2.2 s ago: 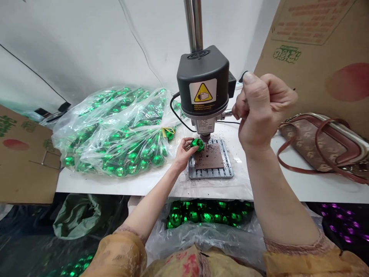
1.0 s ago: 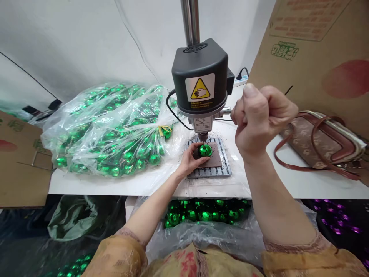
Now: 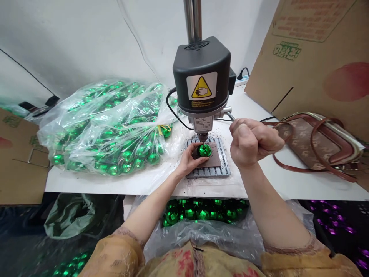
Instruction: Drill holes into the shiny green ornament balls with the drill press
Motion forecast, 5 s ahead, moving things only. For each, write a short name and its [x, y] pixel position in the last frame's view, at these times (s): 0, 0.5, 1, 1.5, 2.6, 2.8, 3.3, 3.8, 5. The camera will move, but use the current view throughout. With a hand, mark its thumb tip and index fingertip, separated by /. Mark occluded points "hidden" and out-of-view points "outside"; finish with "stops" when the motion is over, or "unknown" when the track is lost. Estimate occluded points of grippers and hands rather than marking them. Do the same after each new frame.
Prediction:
shiny green ornament ball: [205, 151] [204, 150] [219, 212] hidden hidden hidden hidden hidden hidden
shiny green ornament ball: [166, 132] [166, 132] [166, 132] [166, 132] [193, 146] [191, 146] [201, 148] [205, 151] [205, 151]
drill press feed lever: [234, 120] [234, 111] [235, 105] [233, 106] [235, 105] [235, 105] [237, 104] [236, 105] [234, 118]
left hand: [210, 158]/[203, 144] [210, 156]/[202, 145] [223, 228]/[227, 207] unknown
right hand: [239, 129]/[251, 146] [245, 83]/[251, 117] [247, 47]/[255, 78] [243, 52]/[251, 82] [245, 49]/[248, 85] [245, 50]/[248, 86] [248, 48]/[251, 87] [247, 48]/[251, 88] [246, 118]/[252, 139]

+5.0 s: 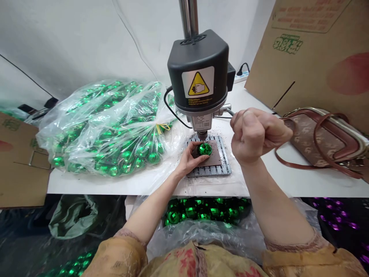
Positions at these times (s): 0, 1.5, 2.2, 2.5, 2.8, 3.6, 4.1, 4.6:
shiny green ornament ball: hidden hidden hidden [179, 135] [191, 149] [202, 149] [201, 148] [206, 150]
drill press feed lever: [234, 115] [233, 108] [233, 105] [233, 106] [233, 108] [237, 107] [237, 106] [235, 100]
left hand: [209, 156]/[203, 144] [216, 215]/[225, 215] [175, 127]/[176, 123] [177, 130]/[178, 127] [191, 149]/[188, 140] [208, 155]/[200, 142] [204, 152]/[198, 141] [211, 155]/[204, 142]
right hand: [246, 115]/[253, 137] [251, 62]/[254, 102] [251, 68]/[253, 109] [251, 66]/[253, 108] [251, 66]/[253, 107] [258, 62]/[254, 106] [249, 53]/[254, 100] [243, 32]/[249, 74]

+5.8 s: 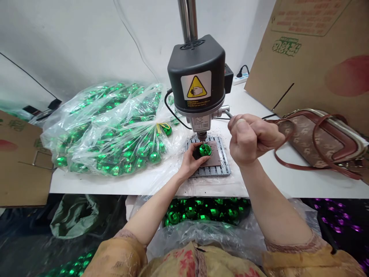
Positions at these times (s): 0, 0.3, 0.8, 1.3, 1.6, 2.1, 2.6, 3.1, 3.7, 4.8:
shiny green ornament ball: [205, 150] [205, 150] [218, 202] hidden hidden hidden hidden hidden hidden hidden
shiny green ornament ball: [167, 130] [167, 130] [167, 130] [167, 130] [168, 131] [169, 133] [183, 144] [199, 150] [205, 150] [204, 150]
drill press feed lever: [232, 117] [232, 121] [232, 112] [229, 110] [230, 110] [230, 109] [231, 110] [234, 109] [234, 109] [231, 118]
left hand: [211, 155]/[203, 144] [211, 156]/[203, 144] [223, 208]/[220, 191] [204, 192]/[211, 193] [171, 132]/[172, 128] [171, 131]/[167, 124] [182, 142]/[179, 135] [201, 153]/[199, 141] [210, 155]/[203, 144] [210, 156]/[203, 144]
right hand: [238, 123]/[249, 142] [236, 128]/[247, 146] [245, 66]/[254, 101] [245, 70]/[247, 107] [244, 70]/[246, 108] [244, 71]/[249, 109] [246, 69]/[249, 109] [253, 69]/[249, 108] [251, 73]/[250, 110] [237, 127]/[248, 145]

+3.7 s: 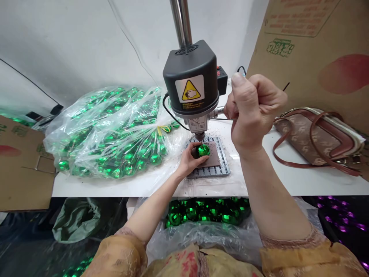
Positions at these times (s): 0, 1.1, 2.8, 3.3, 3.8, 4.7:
shiny green ornament ball: hidden hidden hidden hidden [180, 132] [175, 154]
drill press feed lever: [227, 110] [226, 118] [224, 110] [223, 109] [223, 109] [224, 112]
left hand: [209, 155]/[202, 145] [209, 156]/[202, 144] [177, 134]/[181, 131] unknown
right hand: [240, 76]/[242, 110] [231, 127]/[244, 144] [233, 81]/[241, 116] [232, 83]/[243, 117] [234, 86]/[243, 119] [235, 86]/[241, 121]

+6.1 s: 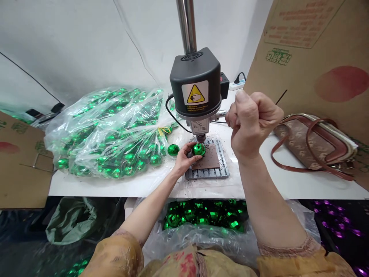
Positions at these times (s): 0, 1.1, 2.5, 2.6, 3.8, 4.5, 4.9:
shiny green ornament ball: [173, 150] [173, 150] [173, 150] [173, 150] [173, 150] [179, 149] [194, 152]
left hand: [202, 156]/[197, 143] [209, 159]/[202, 146] [209, 159]/[202, 147] [209, 158]/[202, 147] [227, 237]/[238, 228] [185, 152]/[181, 145] [197, 154]/[192, 145]
right hand: [241, 91]/[244, 122] [239, 62]/[247, 101] [236, 120]/[244, 140] [235, 121]/[244, 141] [238, 69]/[248, 106] [240, 75]/[243, 110] [241, 76]/[244, 111]

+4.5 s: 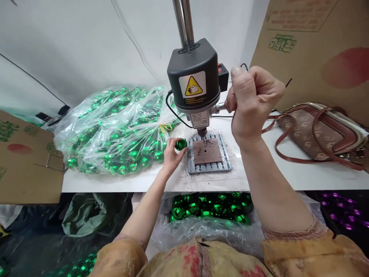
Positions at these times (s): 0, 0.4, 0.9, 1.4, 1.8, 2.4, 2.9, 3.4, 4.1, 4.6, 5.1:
shiny green ornament ball: [180, 145] [195, 147] [203, 147] [206, 147] [205, 147] [206, 146] [206, 147] [211, 185] hidden hidden hidden
drill press feed lever: [227, 105] [228, 106] [229, 104] [228, 104] [227, 109] [228, 111] [229, 116] [226, 104] stops
left hand: [187, 147]/[183, 140] [198, 148]/[193, 140] [208, 151]/[201, 140] [212, 152]/[203, 141] [212, 152]/[203, 141] [212, 152]/[203, 142] [211, 152]/[203, 142] [219, 196]/[213, 179] [194, 176]/[200, 179] [128, 153]/[104, 159] [115, 133]/[118, 139]
right hand: [236, 62]/[242, 100] [237, 63]/[242, 100] [237, 64]/[240, 103] [234, 67]/[240, 103] [238, 95]/[245, 123] [234, 111]/[244, 132] [230, 122]/[242, 140] [230, 59]/[240, 90] [230, 54]/[240, 93] [231, 62]/[237, 96] [233, 61]/[238, 96]

